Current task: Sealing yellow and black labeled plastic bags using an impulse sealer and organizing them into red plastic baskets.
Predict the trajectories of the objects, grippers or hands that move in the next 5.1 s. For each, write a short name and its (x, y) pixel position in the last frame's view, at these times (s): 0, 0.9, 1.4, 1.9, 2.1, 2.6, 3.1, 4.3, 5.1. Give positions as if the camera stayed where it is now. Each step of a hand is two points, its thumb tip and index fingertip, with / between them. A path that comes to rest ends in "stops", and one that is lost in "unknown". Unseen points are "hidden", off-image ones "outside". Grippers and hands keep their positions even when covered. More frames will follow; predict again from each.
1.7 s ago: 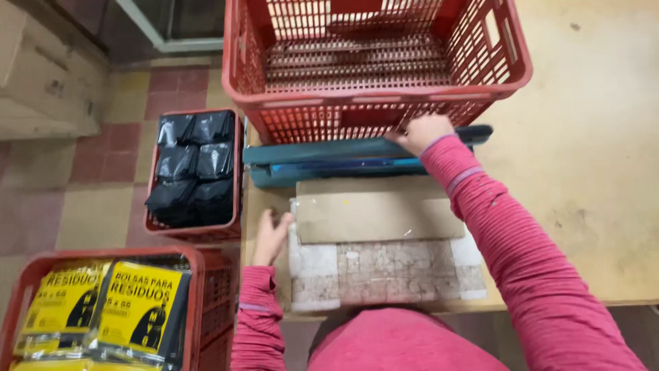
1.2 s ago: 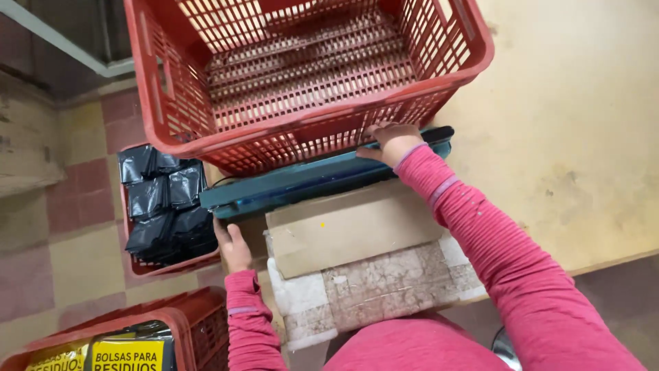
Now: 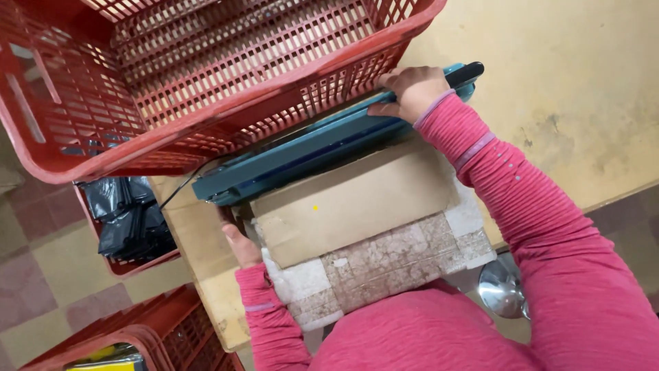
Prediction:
blue impulse sealer: (332, 142) (339, 132) (348, 129) stops
cardboard-topped foam block: (369, 235) (377, 227) (351, 231) stops
stack of yellow bag packs: (106, 364) (106, 364) (106, 364) (106, 364) (106, 364) (127, 344) outside (256, 273) (256, 273)
left hand: (222, 227)/(219, 199) (316, 277)/(257, 249) outside outside outside outside outside outside outside

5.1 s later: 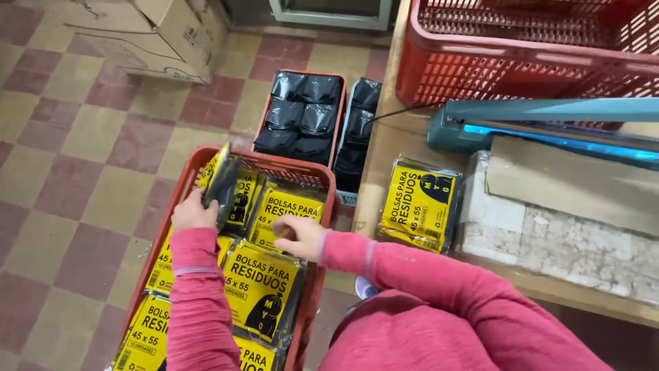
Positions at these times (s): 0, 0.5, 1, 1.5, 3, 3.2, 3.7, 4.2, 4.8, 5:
cardboard-topped foam block: (566, 218) (566, 218) (566, 218) (589, 216) (612, 208) (612, 208) (598, 204) (574, 203) (585, 206) (585, 206)
yellow and black bag pack: (218, 180) (265, 178) (405, 200) (395, 209) (542, 164) (535, 159) (553, 150) stops
yellow and black bag pack: hidden hidden hidden hidden (457, 199) (457, 199) (457, 199) (457, 199) (430, 238) (423, 238)
left hand: (215, 201)/(205, 190) (299, 214)/(279, 193) (396, 203)/(388, 186) (387, 185)/(375, 181) (501, 137)/(487, 133) (500, 135)/(489, 132) (505, 150)/(492, 144) (486, 175)/(473, 158) (404, 214)/(377, 204) (402, 214)/(377, 205)
right hand: (277, 246)/(275, 226) (293, 223)/(298, 189) (484, 204)/(500, 174) (544, 232)/(560, 200) (593, 133)/(599, 128) (646, 90)/(657, 87) outside (655, 191)/outside (637, 188)/(654, 166) (545, 209)/(549, 191)

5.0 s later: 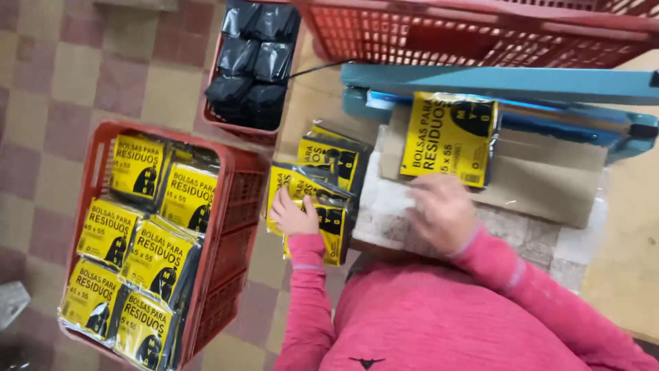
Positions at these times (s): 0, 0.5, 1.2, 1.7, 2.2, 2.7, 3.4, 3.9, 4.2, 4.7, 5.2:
yellow and black bag pack: (450, 139) (450, 139) (450, 139) (450, 139) (457, 136) (454, 145) (538, 178) (526, 169) (527, 168) (548, 161) (549, 166)
yellow and black bag pack: (317, 227) (320, 216) (329, 158) (320, 175) (347, 199) (400, 258) (456, 155) (438, 150) (443, 147) (448, 141) (447, 141)
left hand: (308, 198)/(281, 189) (291, 182)/(269, 179) (309, 165)/(303, 154) (312, 158)/(314, 155) (330, 196)/(334, 184) (370, 263)/(379, 253) (432, 119)/(428, 113) (415, 112)/(403, 109) (417, 101)/(402, 101) (477, 171)/(465, 124) (433, 171)/(421, 130)
right hand: (406, 215)/(407, 198) (331, 255)/(319, 240) (324, 196)/(321, 183) (321, 212)/(321, 207) (483, 130)/(519, 120) (497, 141)/(508, 118) (591, 162)/(596, 155) (575, 147)/(582, 145) (577, 143)/(585, 145) (510, 174)/(543, 131) (566, 139)/(597, 109)

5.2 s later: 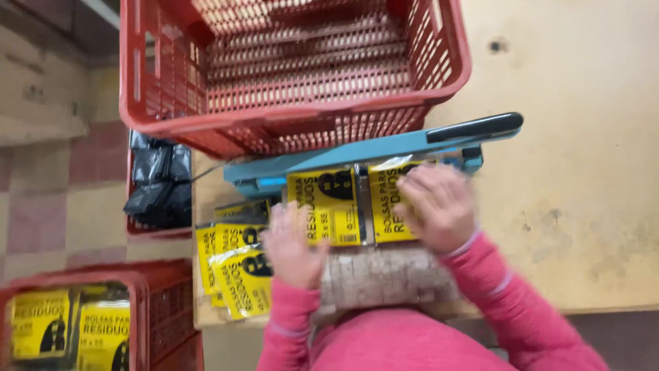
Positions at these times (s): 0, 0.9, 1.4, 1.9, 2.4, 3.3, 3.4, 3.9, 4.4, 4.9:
blue impulse sealer: (358, 160) (363, 158) (357, 160) (336, 172) (355, 173) (364, 175) (363, 178) (351, 192) stops
yellow and black bag pack: (404, 201) (404, 201) (404, 201) (404, 201) (404, 201) (404, 201) (404, 201) (404, 201) (395, 212) (359, 236)
yellow and black bag pack: (324, 208) (324, 208) (324, 208) (324, 208) (324, 208) (322, 218) (324, 218) (325, 212) (326, 230) (322, 271)
yellow and black bag pack: (247, 283) (252, 249) (246, 241) (241, 264) stops
left hand: (324, 239)/(299, 208) (232, 248)/(220, 236) (245, 236)/(207, 223) (429, 321)/(443, 313) (483, 285)/(487, 273) (314, 216)/(284, 209) (316, 216)/(286, 211) (312, 214)/(286, 207) (311, 233)/(304, 219) (321, 272)/(306, 243)
right hand: (398, 199)/(406, 173) (414, 146)/(420, 134) (410, 145)/(420, 131) (383, 157)/(395, 145) (383, 158)/(394, 150) (401, 163)/(419, 149) (402, 164)/(419, 148) (414, 190)/(423, 182) (411, 203)/(437, 186) (380, 223)/(407, 203)

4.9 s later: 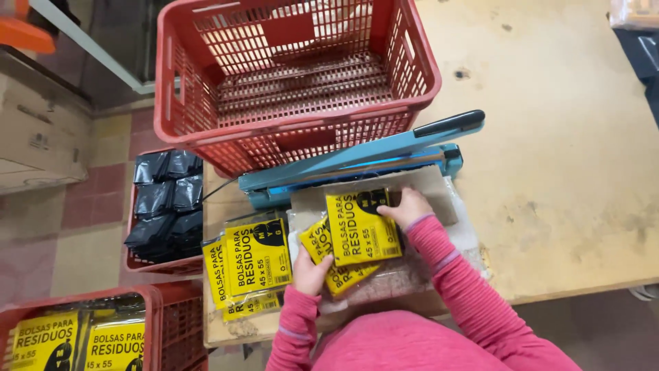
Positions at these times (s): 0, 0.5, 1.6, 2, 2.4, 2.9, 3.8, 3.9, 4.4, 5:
yellow and black bag pack: (362, 225) (354, 269) (386, 265) (383, 279) (380, 274) (401, 259) (487, 198) stops
yellow and black bag pack: (332, 258) (328, 249) (365, 239) (364, 253) (365, 251) (392, 236) hidden hidden hidden hidden
yellow and black bag pack: (258, 255) (258, 255) (258, 255) (258, 255) (258, 255) (258, 255) (266, 246) (261, 246) (352, 219) (370, 192)
left hand: (331, 257)/(316, 232) (333, 260)/(321, 245) (282, 316)/(267, 317) (367, 282)/(337, 234) (323, 240)/(313, 247) (353, 249)/(360, 237) (249, 242)/(232, 243) (246, 244)/(234, 243) (322, 209)/(305, 196) (339, 196)/(330, 183)
right hand: (381, 210)/(403, 191) (365, 262)/(377, 218) (403, 254)/(393, 241) (395, 267)/(381, 256) (400, 261)/(389, 252) (420, 251)/(411, 226) (421, 211)/(428, 203) (370, 233)/(372, 215) (372, 202)/(375, 186) (384, 166)/(395, 158)

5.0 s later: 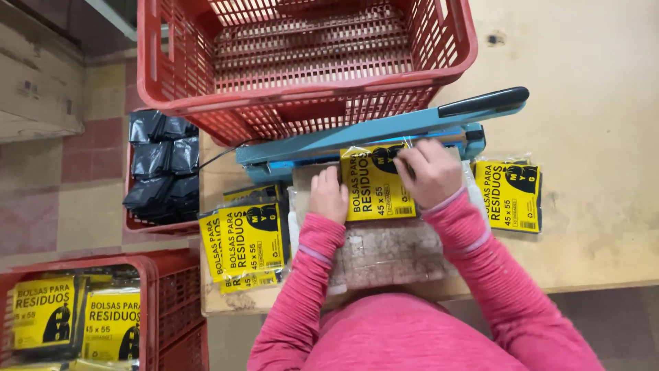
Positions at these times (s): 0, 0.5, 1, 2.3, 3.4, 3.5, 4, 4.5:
blue impulse sealer: (366, 139) (357, 146) (366, 149) (359, 143) (359, 143) (359, 143) (359, 143) (351, 148)
yellow and black bag pack: (379, 182) (373, 187) (373, 187) (371, 189) (532, 201) stops
yellow and black bag pack: (252, 238) (252, 238) (247, 241) (284, 277) (365, 243) (372, 231) (361, 199) (359, 194)
left hand: (344, 183)/(336, 168) (304, 217)/(292, 206) (240, 238)/(208, 237) (270, 281)/(261, 267) (338, 244)/(335, 226) (339, 223)/(337, 207) (320, 171)/(314, 170) (321, 172)/(312, 172)
right hand: (399, 158)/(412, 150) (376, 132)/(390, 121) (382, 140)/(395, 126) (399, 167)/(402, 163) (466, 207)/(469, 183) (422, 209)/(416, 186) (380, 166)/(391, 152) (374, 128)/(388, 116)

